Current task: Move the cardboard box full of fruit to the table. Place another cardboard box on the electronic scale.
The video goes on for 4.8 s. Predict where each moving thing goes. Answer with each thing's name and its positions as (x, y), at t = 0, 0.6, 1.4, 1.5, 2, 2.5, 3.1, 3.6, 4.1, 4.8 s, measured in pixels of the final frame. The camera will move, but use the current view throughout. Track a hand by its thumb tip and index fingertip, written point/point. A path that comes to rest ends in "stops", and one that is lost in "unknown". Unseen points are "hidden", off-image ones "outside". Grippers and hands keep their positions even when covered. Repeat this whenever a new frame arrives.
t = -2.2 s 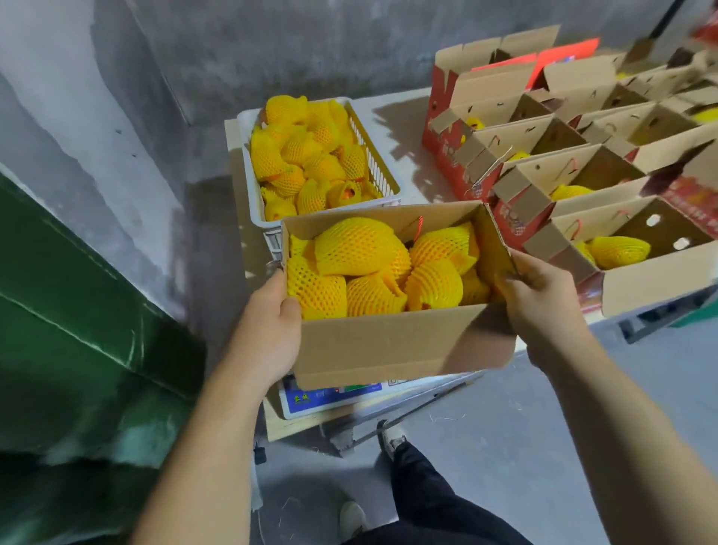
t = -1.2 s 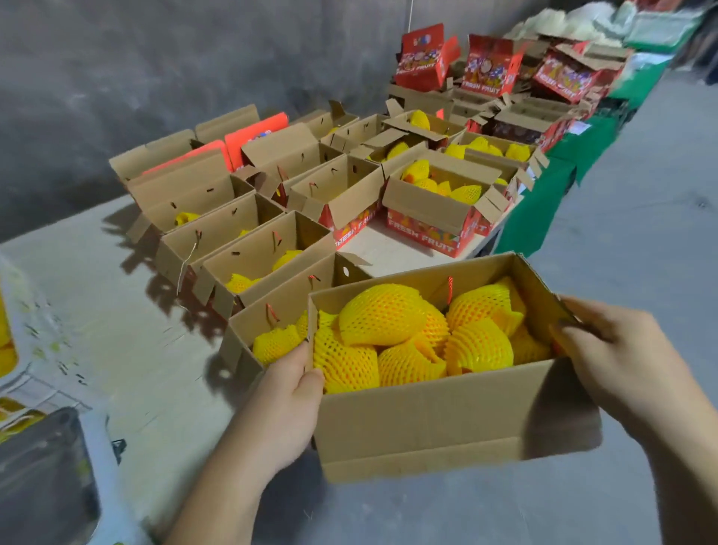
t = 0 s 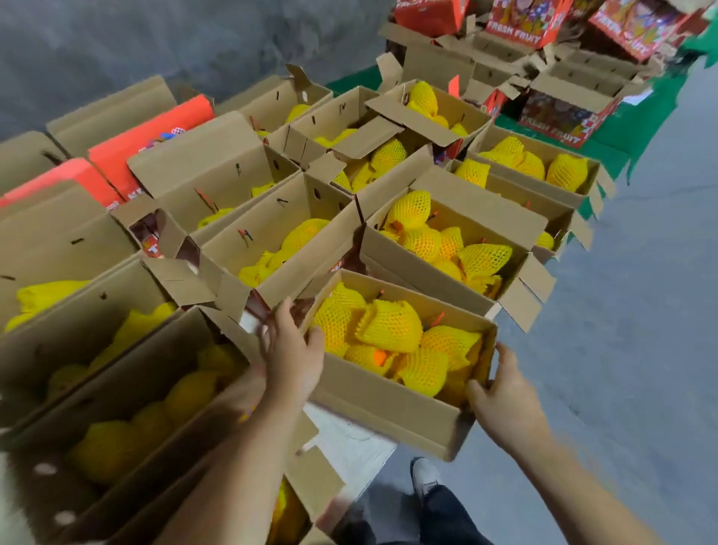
cardboard box full of netted fruit: (395, 354) (368, 345) (398, 290) (398, 290) (398, 290) hidden hidden hidden hidden hidden
partly filled cardboard fruit box: (294, 500) (294, 500) (294, 500) outside outside hidden hidden hidden hidden hidden
left hand: (314, 329)/(288, 302) (412, 383)/(372, 356) (167, 524)/(167, 490) outside outside outside unknown
right hand: (471, 377)/(485, 349) (477, 323)/(458, 315) (272, 482)/(246, 458) (260, 516)/(240, 448) (191, 511)/(166, 522) outside outside outside outside outside

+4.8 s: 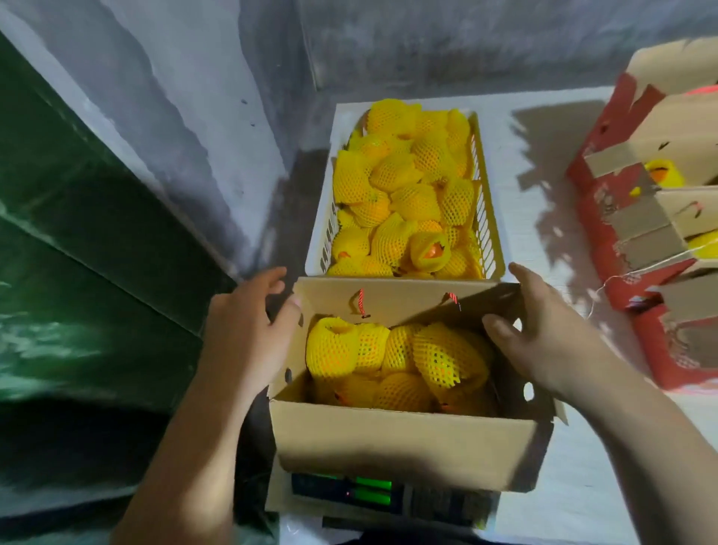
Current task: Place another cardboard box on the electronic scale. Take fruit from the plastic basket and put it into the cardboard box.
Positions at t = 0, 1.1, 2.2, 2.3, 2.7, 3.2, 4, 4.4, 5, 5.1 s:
orange in yellow foam net: (430, 249) (446, 237) (431, 272) (432, 272) (384, 356) stops
left hand: (298, 294)/(286, 269) (455, 240)/(444, 210) (438, 320)/(414, 280) (425, 335)/(402, 273) (389, 377)/(339, 300) (348, 457)/(365, 433) (280, 452)/(301, 433) (261, 465)/(284, 437) (284, 406)/(305, 390) (304, 379)/(325, 365)
right hand: (486, 322)/(507, 269) (475, 312)/(491, 265) (452, 334)/(458, 265) (463, 336)/(466, 265) (486, 393)/(451, 343) (415, 496)/(399, 430) (324, 489)/(328, 428) (296, 499)/(303, 437) (329, 432)/(327, 384) (358, 406)/(352, 363)

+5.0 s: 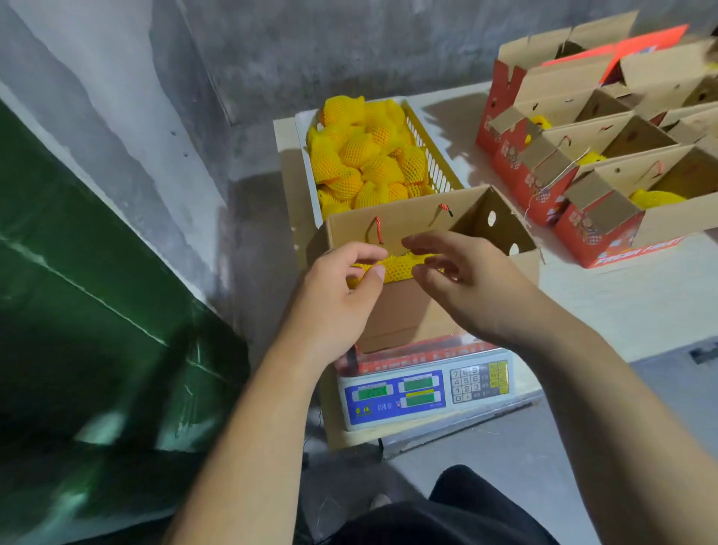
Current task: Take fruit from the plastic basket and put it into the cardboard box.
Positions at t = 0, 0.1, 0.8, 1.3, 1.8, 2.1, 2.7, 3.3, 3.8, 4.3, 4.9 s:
orange in yellow foam net: hidden hidden hidden (378, 204) (371, 177) (372, 151) (383, 180) (372, 233) (361, 289) hidden hidden
orange in yellow foam net: (412, 164) (412, 164) (412, 164) (410, 169) (413, 164) (408, 158) (475, 122) (437, 266) (325, 318) (321, 310) (330, 316)
orange in yellow foam net: hidden hidden hidden hidden hidden hidden (482, 201) (490, 345) (455, 293) (476, 276) (489, 234)
left hand: (377, 264)/(388, 250) (384, 246)/(395, 234) (393, 193)/(366, 181) (392, 217)/(367, 195) (393, 180)/(365, 189) (398, 153)/(361, 151) (405, 177)/(383, 180) (468, 247)/(412, 236) (300, 292)/(323, 287) (298, 290)/(346, 293) (321, 280)/(341, 285)
right hand: (417, 265)/(403, 242) (428, 248)/(413, 227) (408, 177)/(401, 146) (380, 188)/(385, 161) (383, 175)/(394, 161) (382, 180)/(392, 152) (475, 134)/(474, 120) (459, 275)/(430, 300) (480, 262)/(414, 286) (522, 293)/(428, 268) (481, 229)/(472, 209)

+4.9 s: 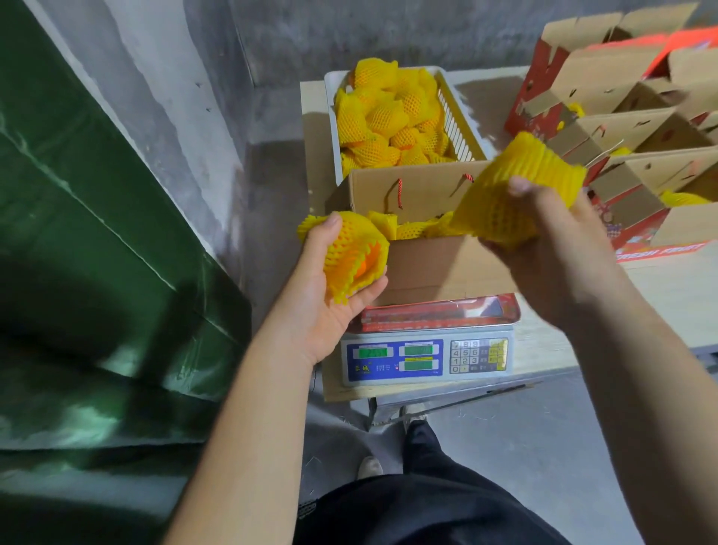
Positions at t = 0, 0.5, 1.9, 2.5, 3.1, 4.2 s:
orange in yellow foam net: (350, 253) (360, 250) (373, 242) (373, 242) hidden hidden
orange in yellow foam net: (516, 193) (432, 202) stops
yellow foam net sleeve: hidden hidden hidden hidden (383, 90) (360, 118)
orange in yellow foam net: hidden hidden hidden hidden (417, 86) (385, 122)
left hand: (345, 216)/(361, 232) (361, 224)/(362, 223) (352, 259)/(352, 231) (367, 258)/(373, 237) (427, 174)/(431, 155) (376, 136)/(340, 107)
right hand: (513, 179)/(506, 160) (445, 205)/(453, 173) (408, 244)/(409, 205) (384, 255)/(374, 231) (443, 171)/(432, 153) (392, 135)/(377, 104)

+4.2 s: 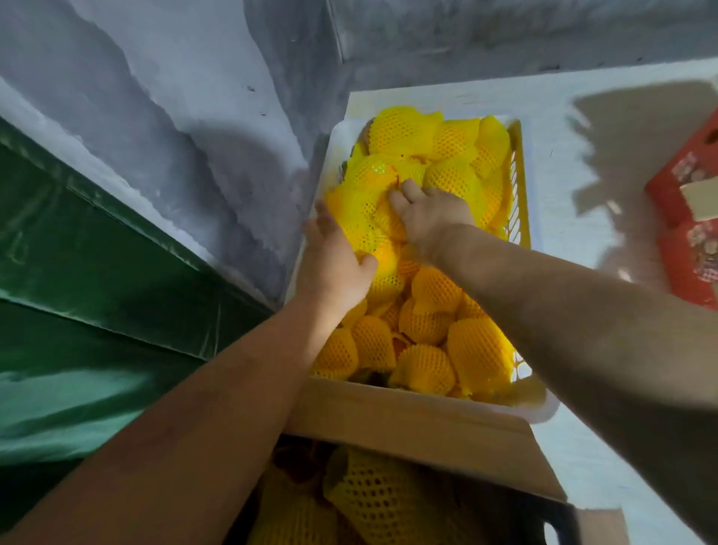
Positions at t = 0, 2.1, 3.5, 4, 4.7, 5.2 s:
yellow foam net sleeve: (350, 219) outside (390, 534) (411, 521) outside outside
orange in yellow foam net: (402, 214) outside outside stops
left hand: (370, 253)/(319, 204) outside (381, 494)/(367, 426) (403, 476)/(413, 447) (311, 531)/(290, 485) (261, 518)/(251, 497)

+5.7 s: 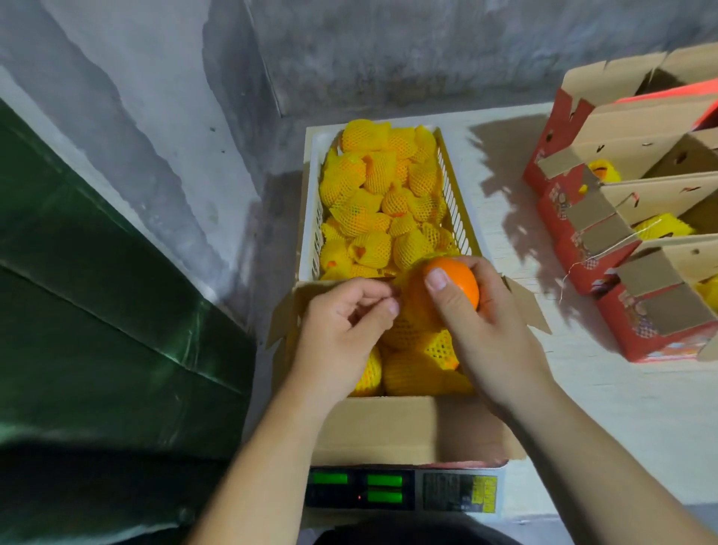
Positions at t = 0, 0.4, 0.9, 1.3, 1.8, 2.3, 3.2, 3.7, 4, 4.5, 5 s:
yellow foam net sleeve: (417, 303) (418, 304) (421, 320) (463, 304) (468, 351) (486, 365) (486, 365) (486, 365) (486, 365) hidden hidden
bare orange: (447, 289) (429, 281) (426, 321) (465, 313) (465, 358) hidden hidden hidden hidden hidden hidden
orange in yellow foam net: hidden hidden hidden hidden hidden hidden (373, 246) (384, 234) (363, 250) (405, 365) hidden
orange in yellow foam net: hidden hidden hidden hidden hidden (379, 275) (408, 241) (416, 198) (418, 231) (484, 409) (464, 525)
left hand: (393, 304)/(396, 295) (381, 282)/(387, 276) (453, 356)/(425, 279) (482, 359)/(457, 248) (400, 340)/(407, 307) (360, 327)/(375, 308) (386, 262)/(370, 227) (400, 260)/(382, 215) (393, 283)/(361, 214) (360, 351)/(355, 298) (392, 496)/(407, 436)
right hand: (441, 278)/(433, 274) (427, 295)/(456, 234) (452, 286)/(435, 323) (474, 294)/(462, 314) (452, 329)/(454, 324) (394, 323)/(397, 302) (397, 269)/(411, 241) (399, 231)/(427, 171) (400, 223)/(412, 218) (477, 361)/(469, 330) (421, 498)/(436, 385)

